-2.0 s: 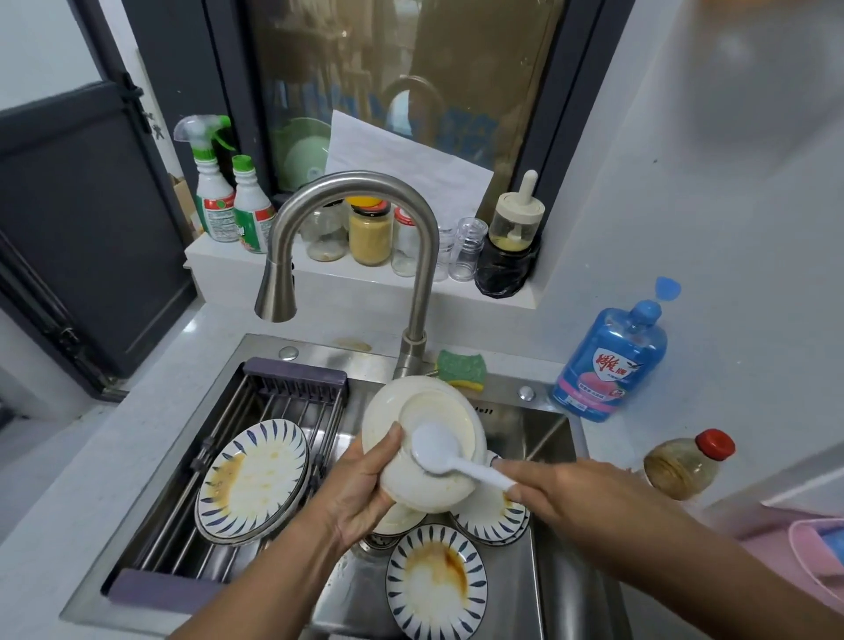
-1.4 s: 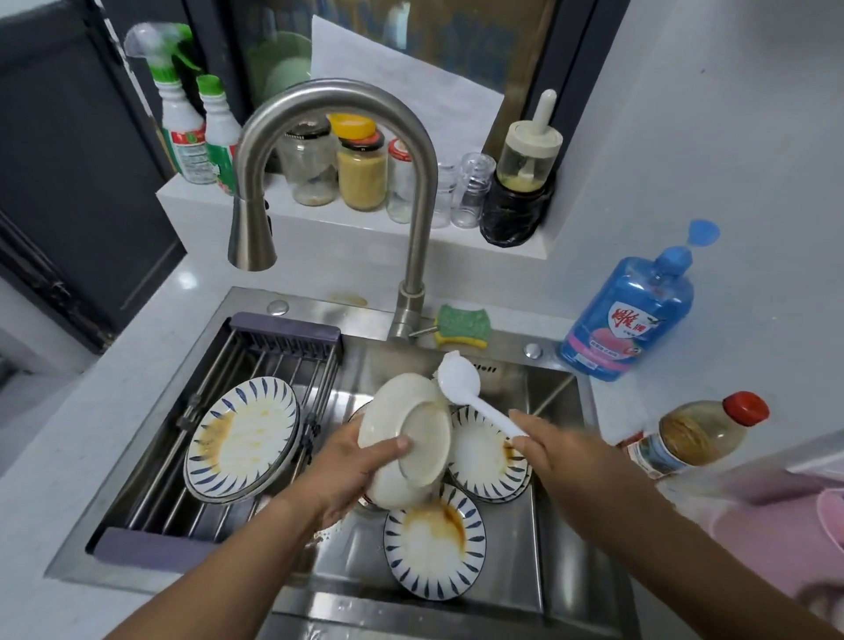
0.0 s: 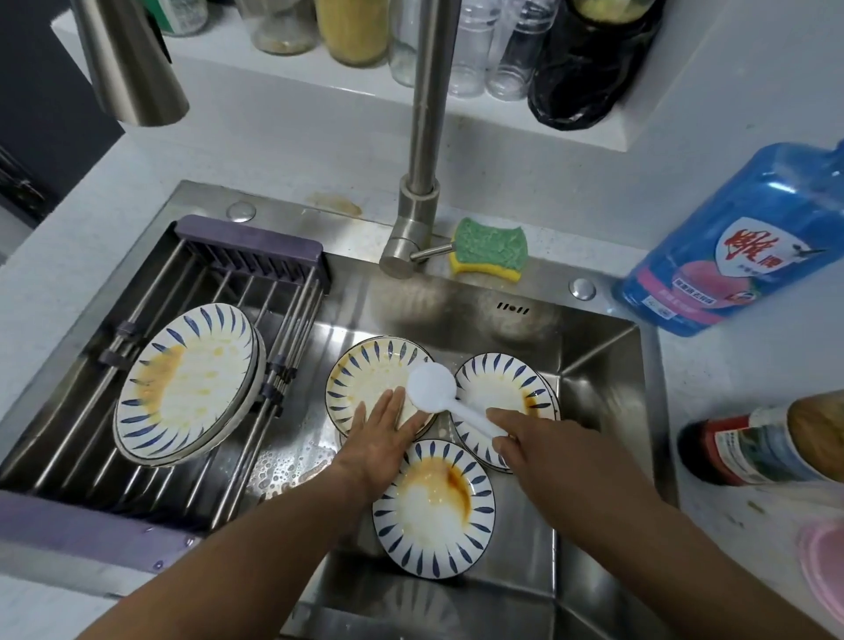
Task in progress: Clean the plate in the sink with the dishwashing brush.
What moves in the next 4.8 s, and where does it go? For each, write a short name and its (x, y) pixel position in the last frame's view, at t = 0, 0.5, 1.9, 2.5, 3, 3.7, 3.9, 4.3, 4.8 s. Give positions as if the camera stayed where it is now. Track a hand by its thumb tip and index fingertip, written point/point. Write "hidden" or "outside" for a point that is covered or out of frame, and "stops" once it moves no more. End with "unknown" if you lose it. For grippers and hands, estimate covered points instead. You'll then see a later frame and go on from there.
white dishwashing brush: (464, 413) (480, 429) (386, 504) (445, 592) (414, 573) (545, 476) (523, 453) (430, 607) (485, 469)
white plate with blue-striped rim: (380, 387) (286, 446) stops
white plate with blue-striped rim: (434, 508) (435, 508) (410, 409) (394, 436) (440, 466) (483, 495) (470, 485) (450, 432) (459, 483)
left hand: (395, 443)/(426, 402) (382, 474)/(368, 481) (338, 506)/(382, 455) (336, 540)/(376, 447) (384, 594)/(433, 512) (416, 559)/(454, 479) (401, 552)/(444, 473) (345, 384)/(420, 424) (372, 426)/(438, 444)
right hand: (498, 430)/(488, 404) (511, 442)/(498, 421) (446, 569)/(421, 478) outside/(482, 565) outside/(454, 543) (620, 548)/(581, 442) (647, 533)/(574, 415) outside/(455, 574) (548, 541)/(522, 437)

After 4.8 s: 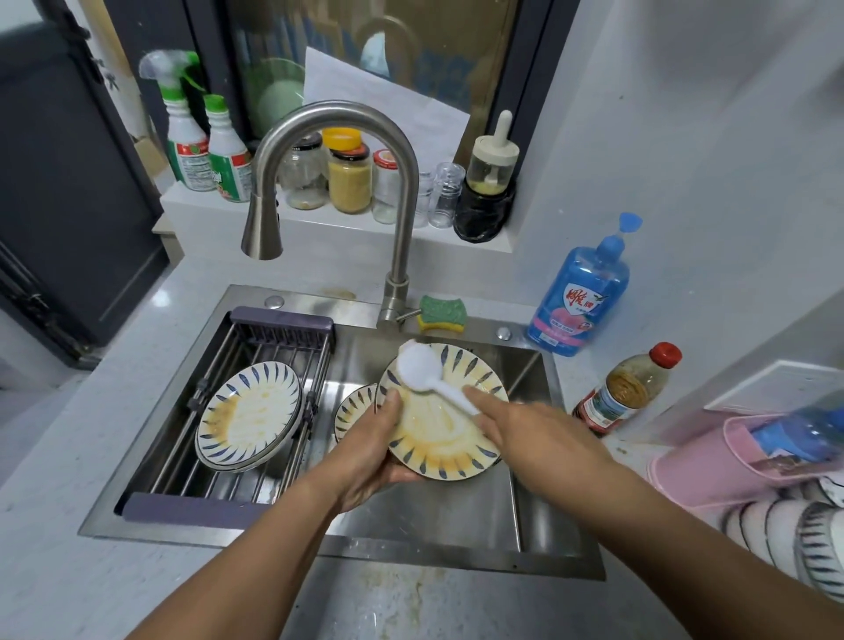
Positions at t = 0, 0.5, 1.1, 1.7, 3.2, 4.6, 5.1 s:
white dishwashing brush: (452, 393) (479, 383) (493, 372) (462, 339) (441, 351) (427, 335) (482, 329)
white plate with blue-striped rim: (442, 410) (413, 389) (406, 374) (423, 407) (392, 397) (394, 389) (379, 353)
left hand: (398, 389)/(428, 404) (388, 388)/(393, 384) (376, 377)/(379, 365) (393, 391)/(402, 380) (397, 432)/(392, 384) (386, 404)/(396, 365) (370, 371)/(355, 334)
right hand: (480, 412)/(466, 381) (517, 408)/(491, 373) (518, 392)/(509, 375) (470, 396)/(473, 387) (476, 354)/(448, 335) (471, 346)/(439, 312) (525, 345)/(495, 324)

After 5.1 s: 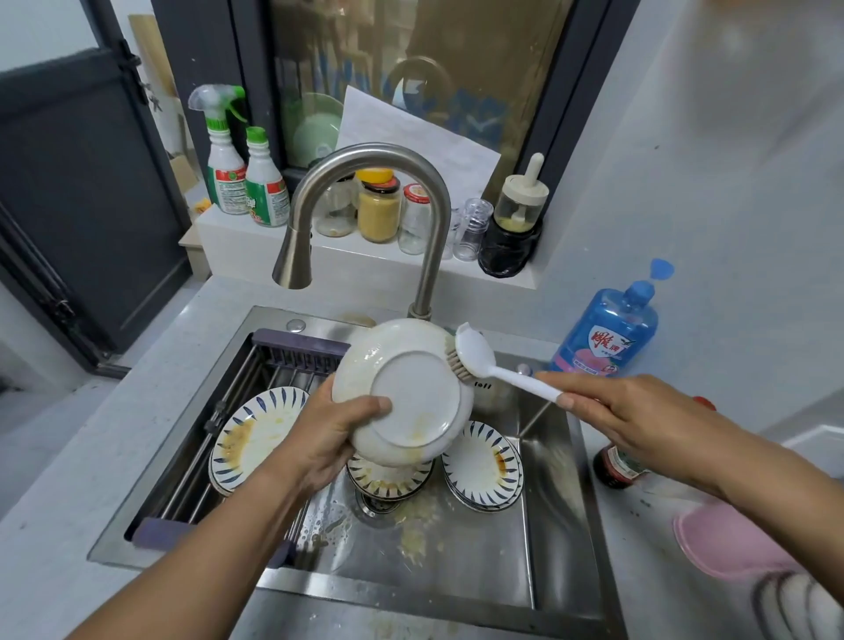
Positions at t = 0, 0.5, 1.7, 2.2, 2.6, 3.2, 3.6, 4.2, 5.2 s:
white dishwashing brush: (514, 379) (488, 452) (476, 445) (477, 408) (467, 441) (455, 446) (486, 452) (520, 450) (489, 431)
white plate with blue-striped rim: (404, 392) (400, 390) (417, 411) (412, 427) (389, 458) (387, 450) (390, 450) (371, 444) (371, 444)
white plate with blue-striped rim: (481, 463) (481, 463) (481, 463) (481, 463) (481, 463) (481, 463) (481, 463) (520, 394) (524, 370)
left hand: (394, 412)/(380, 371) (394, 389)/(406, 384) (396, 397)/(407, 387) (420, 439)/(416, 420) (392, 492)/(426, 459) (402, 496)/(419, 457) (407, 502)/(423, 459) (454, 480)/(445, 484) (464, 488)/(469, 451)
right hand: (560, 399)/(527, 374) (540, 496)/(507, 440) (508, 462)/(488, 432) (504, 419)/(487, 403) (490, 449)/(476, 433) (476, 452)/(465, 440) (502, 462)/(492, 447) (535, 465)/(528, 466) (517, 452)/(501, 419)

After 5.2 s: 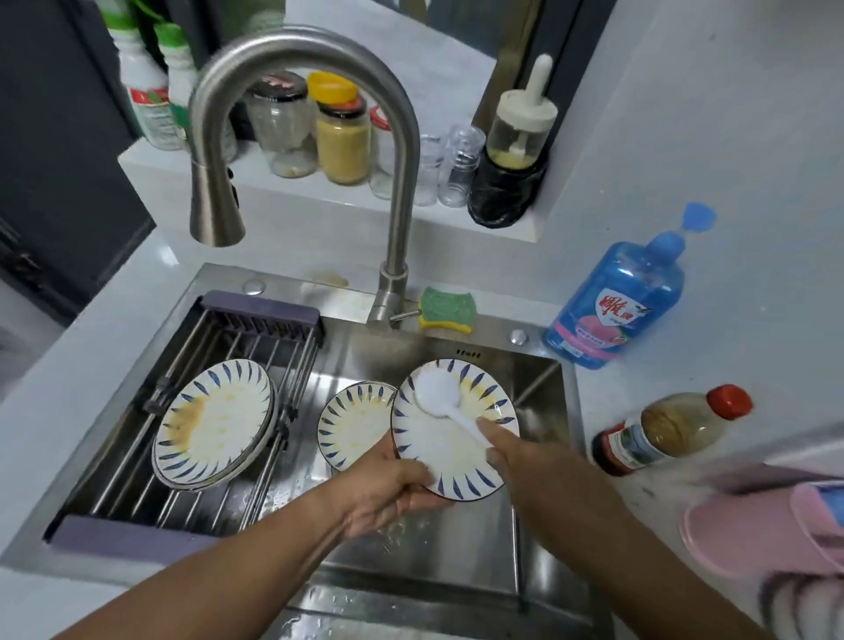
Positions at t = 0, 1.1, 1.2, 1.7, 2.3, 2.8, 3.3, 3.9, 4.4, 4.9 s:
white dishwashing brush: (464, 422) (475, 468) (433, 505) (433, 442) (450, 460) (481, 459) (504, 450) (514, 466) (451, 437) (466, 434)
white plate with blue-striped rim: (455, 429) (402, 407) (405, 407) (430, 439) (421, 455) (397, 423) (386, 424) (428, 445) (387, 445) (400, 451)
left hand: (435, 484)/(444, 439) (381, 444)/(384, 418) (362, 411)/(392, 419) (382, 428)/(420, 443) (357, 422)/(405, 436) (352, 418)/(370, 415) (329, 403)/(354, 412) (388, 562)/(400, 431) (389, 475)/(391, 418) (397, 472)/(399, 409)
right hand: (496, 451)/(480, 407) (509, 503)/(487, 451) (464, 530)/(442, 490) (459, 470)/(445, 425) (487, 493)/(467, 440) (525, 503)/(492, 446) (526, 485)/(519, 441) (473, 467)/(502, 479) (504, 460)/(474, 433) (515, 458)/(483, 407)

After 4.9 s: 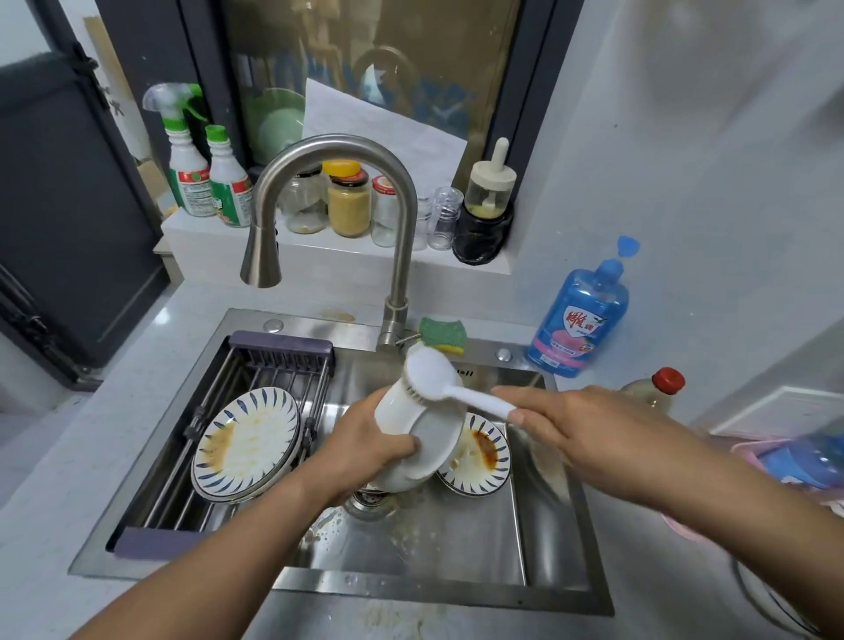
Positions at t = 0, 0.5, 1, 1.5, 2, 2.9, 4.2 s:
white dishwashing brush: (473, 399) (511, 410) (486, 324) (435, 378) (501, 375) (516, 370) (461, 390)
white plate with blue-striped rim: (419, 437) (392, 383) (438, 400) (389, 407) (392, 375) (398, 413) (395, 406)
left hand: (421, 447)/(417, 402) (391, 408)/(378, 364) (407, 414)/(404, 373) (398, 422)/(398, 383) (378, 389)/(359, 359) (383, 418)/(388, 401) (398, 419)/(394, 400)
right hand: (509, 408)/(483, 381) (540, 418)/(515, 408) (469, 401)/(479, 337) (481, 397)/(446, 359) (535, 393)/(512, 371) (559, 392)/(530, 367) (487, 404)/(471, 378)

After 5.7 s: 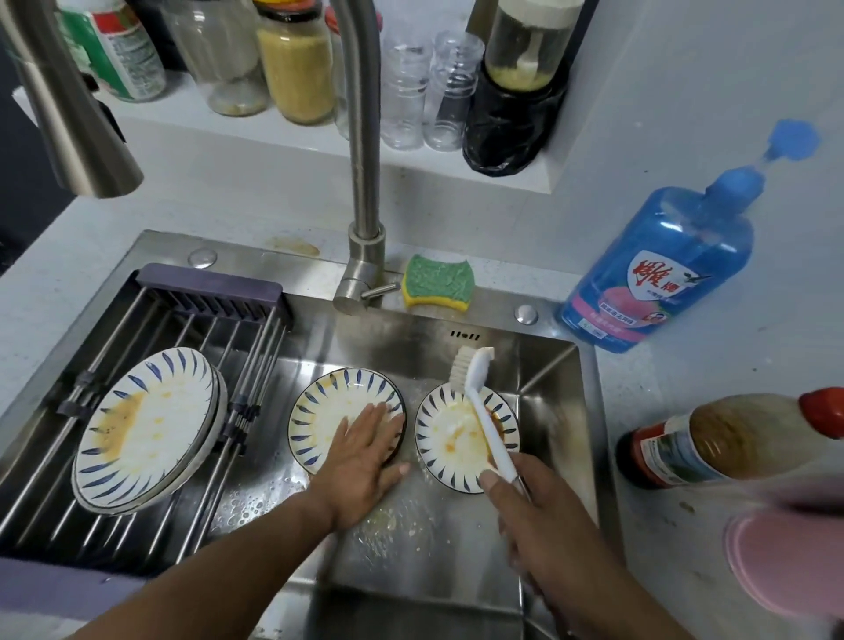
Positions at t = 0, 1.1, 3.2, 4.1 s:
white dishwashing brush: (491, 431) (711, 280) (516, 445) (530, 439)
white plate with blue-striped rim: (347, 421) (374, 399) stops
white plate with blue-striped rim: (466, 437) (466, 437) (468, 432) (481, 428)
left hand: (407, 459)/(400, 407) (822, 141)/(808, 128) (439, 454)/(426, 440) (445, 483)/(460, 442)
right hand: (483, 472)/(476, 459) (702, 300)/(636, 311) (514, 479)/(515, 481) (540, 496)/(540, 437)

